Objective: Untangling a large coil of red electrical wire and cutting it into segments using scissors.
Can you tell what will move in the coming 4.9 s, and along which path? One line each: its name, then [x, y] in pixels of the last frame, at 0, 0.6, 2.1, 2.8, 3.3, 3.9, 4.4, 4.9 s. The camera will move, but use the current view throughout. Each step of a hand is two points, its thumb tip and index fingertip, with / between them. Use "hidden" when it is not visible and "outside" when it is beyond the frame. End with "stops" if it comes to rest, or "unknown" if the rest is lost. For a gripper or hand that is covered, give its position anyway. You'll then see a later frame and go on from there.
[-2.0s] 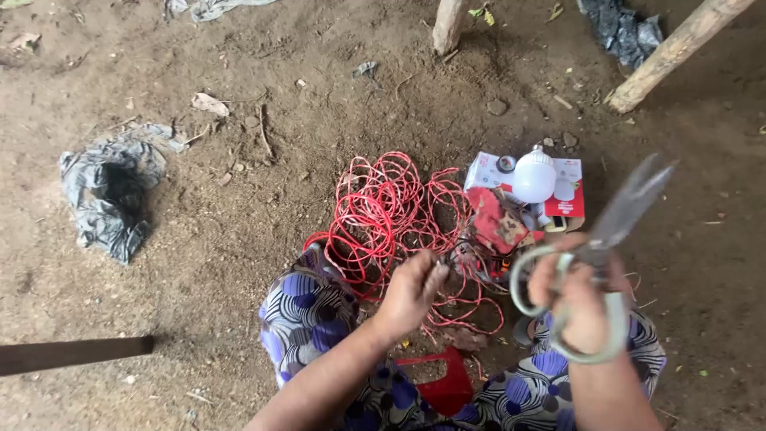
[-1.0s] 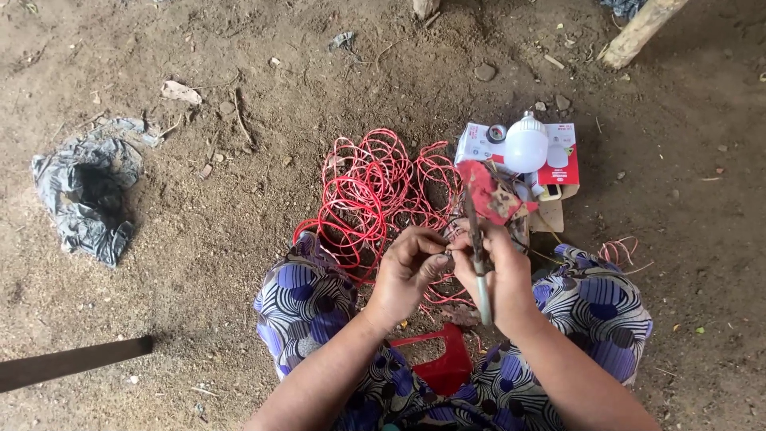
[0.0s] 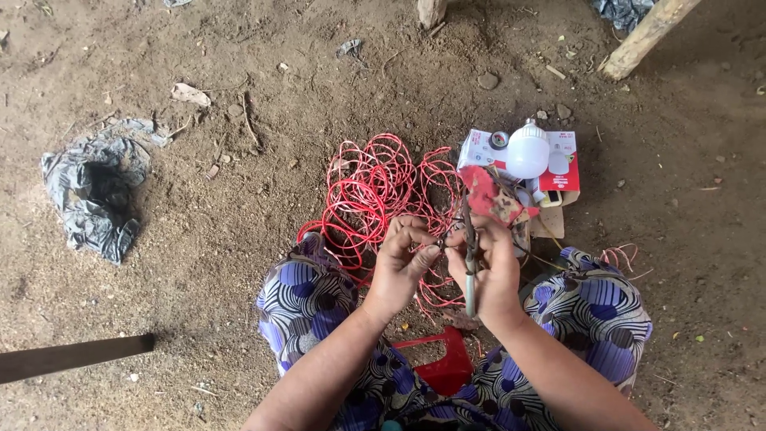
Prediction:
metal scissors with gray-green handles: [470, 254] [452, 250] [476, 239] [456, 264] [448, 254] [432, 251] [466, 241] [463, 244]
left hand: [433, 247]/[433, 245] [436, 258]/[432, 245] [431, 274]/[439, 268] [424, 244]/[430, 248] [422, 250]/[430, 247] [427, 251]/[437, 250] [430, 244]/[437, 243] [448, 255]/[450, 255]
right hand: [448, 249]/[466, 219] [446, 246]/[451, 221] [449, 249]/[463, 217] [443, 251]/[446, 228] [439, 248]/[436, 223] [420, 260]/[436, 224] [450, 244]/[467, 210] [450, 251]/[465, 210]

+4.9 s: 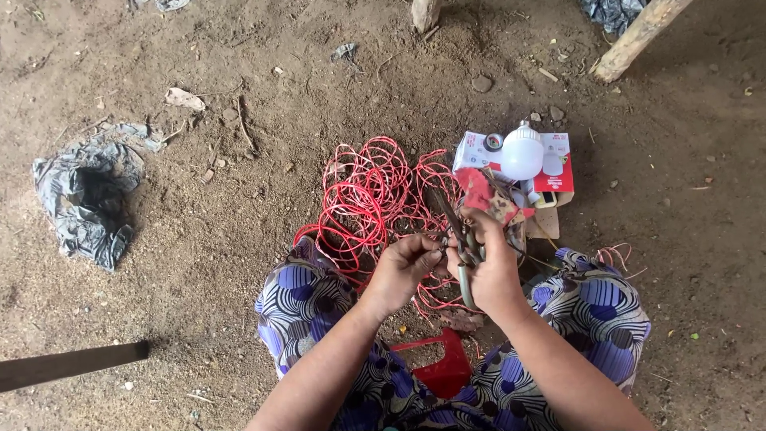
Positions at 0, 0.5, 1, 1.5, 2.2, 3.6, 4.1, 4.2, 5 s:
metal scissors with gray-green handles: [461, 244] [455, 248] [455, 251] [461, 248] [464, 246] [453, 264] [449, 257] [450, 255] [444, 258]
left hand: [447, 255]/[448, 255] [443, 259]/[445, 254] [433, 250]/[441, 245] [435, 246]/[438, 241] [438, 248]/[438, 245] [416, 222]/[412, 231] [424, 230]/[421, 235] stops
right hand: [448, 251]/[462, 210] [450, 256]/[456, 221] [444, 255]/[452, 220] [441, 251]/[460, 212] [439, 250]/[457, 212] [444, 272]/[452, 234] [434, 258]/[455, 220] [436, 258]/[455, 220] [436, 257]/[448, 221]

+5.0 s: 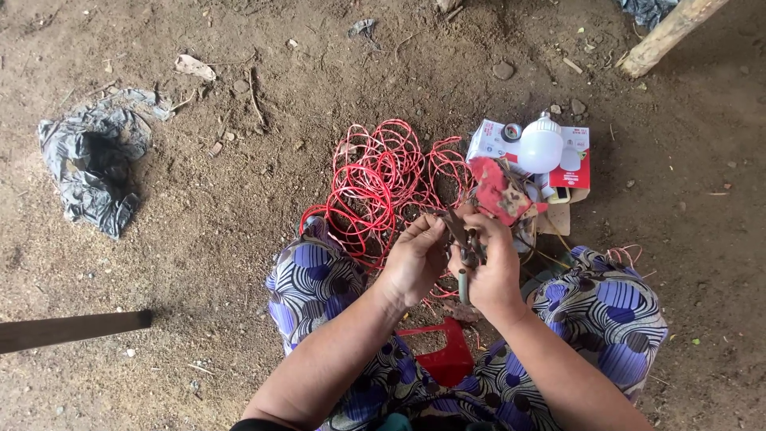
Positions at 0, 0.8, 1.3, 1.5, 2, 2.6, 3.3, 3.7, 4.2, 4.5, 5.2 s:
metal scissors with gray-green handles: [464, 249] [458, 246] [459, 246] [465, 246] [463, 247] [486, 239] [492, 239] [506, 229] [492, 246] [499, 239] [514, 222]
left hand: [448, 214]/[447, 225] [441, 217]/[439, 233] [438, 221]/[438, 233] [436, 220]/[437, 231] [433, 215]/[431, 227] [459, 235]/[460, 229] [469, 255]/[461, 250] [468, 252]/[466, 250] [459, 244]/[460, 247] [462, 249]/[463, 253] [471, 254]/[467, 254]
right hand: [455, 247]/[473, 211] [453, 250]/[465, 217] [455, 257]/[466, 222] [457, 256]/[471, 223] [458, 250]/[479, 210] [469, 245]/[490, 203] [479, 243]/[503, 211] [483, 242]/[503, 206] [471, 245]/[491, 215] [475, 245]/[501, 211] [485, 231]/[512, 202]

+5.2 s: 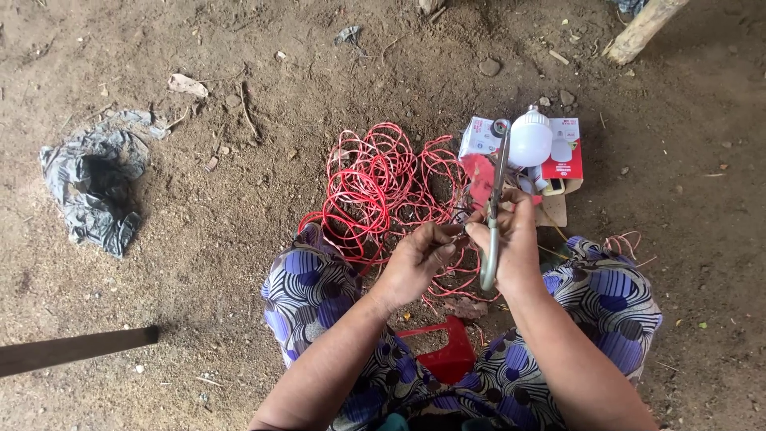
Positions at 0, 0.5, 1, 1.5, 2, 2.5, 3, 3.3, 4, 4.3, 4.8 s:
metal scissors with gray-green handles: [493, 215] [524, 230] [471, 280] [473, 281] [473, 284] [476, 285] [479, 294] [486, 331] [482, 280] [509, 256] [472, 259]
left hand: [454, 249]/[452, 250] [417, 220]/[421, 220] [403, 217]/[409, 217] [414, 223]/[418, 223] [411, 224]/[415, 225] [410, 223]/[415, 227] [392, 216]/[396, 217] [365, 208]/[367, 209] [401, 220]/[405, 227] [416, 224]/[417, 232] [441, 251]/[439, 253]
right hand: [466, 226]/[490, 196] [492, 233]/[505, 211] [464, 305]/[457, 288] [467, 305]/[468, 268] [456, 302]/[467, 277] [458, 299]/[466, 270] [485, 323]/[453, 282] [464, 353]/[473, 313] [487, 320]/[463, 279] [467, 274]/[485, 238] [456, 253]/[459, 229]

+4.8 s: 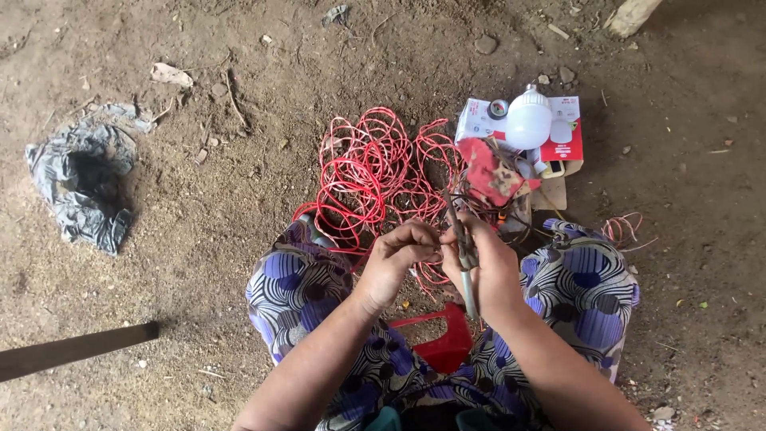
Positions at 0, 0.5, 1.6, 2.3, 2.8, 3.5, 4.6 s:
metal scissors with gray-green handles: [464, 255] [459, 256] [484, 247] [472, 261] [444, 300] [492, 235] [480, 247]
tangled coil of red wire: [377, 181] [374, 182] [371, 187] [365, 190] [361, 190] [372, 190] [367, 193]
left hand: [433, 247]/[431, 249] [437, 256]/[437, 256] [427, 258]/[427, 265] [388, 220]/[389, 222] [381, 218]/[386, 213] [423, 239]/[436, 239] [429, 249]/[440, 260]
right hand: [449, 249]/[450, 225] [455, 251]/[452, 227] [471, 239]/[478, 212] [449, 286]/[445, 260] [427, 304]/[421, 279] [460, 246]/[475, 213] [467, 236]/[474, 212]

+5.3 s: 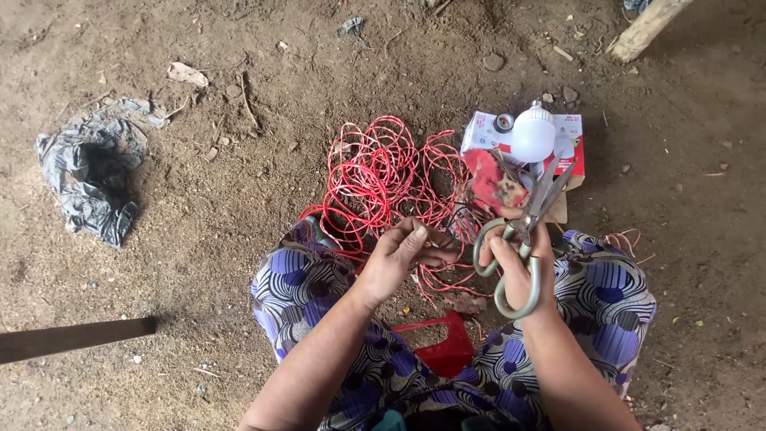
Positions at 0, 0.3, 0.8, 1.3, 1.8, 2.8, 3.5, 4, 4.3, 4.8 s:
metal scissors with gray-green handles: [524, 229] [518, 229] [500, 246] [504, 237] [505, 232] [489, 236] [485, 229] [490, 227] [486, 228] [485, 231]
left hand: [425, 228]/[434, 244] [430, 228]/[441, 245] [431, 238]/[436, 240] [432, 235]/[445, 244] [454, 270]/[455, 252] [452, 262]/[451, 256] [454, 261]/[457, 259] [446, 250]/[448, 248] stops
right hand: [492, 237]/[499, 214] [480, 243]/[497, 212] [466, 254]/[484, 223] [471, 244]/[493, 213] [470, 239]/[488, 208] [463, 252]/[476, 214] [462, 249]/[469, 213] [465, 247]/[477, 207] [455, 245]/[471, 209] [456, 246]/[470, 207]

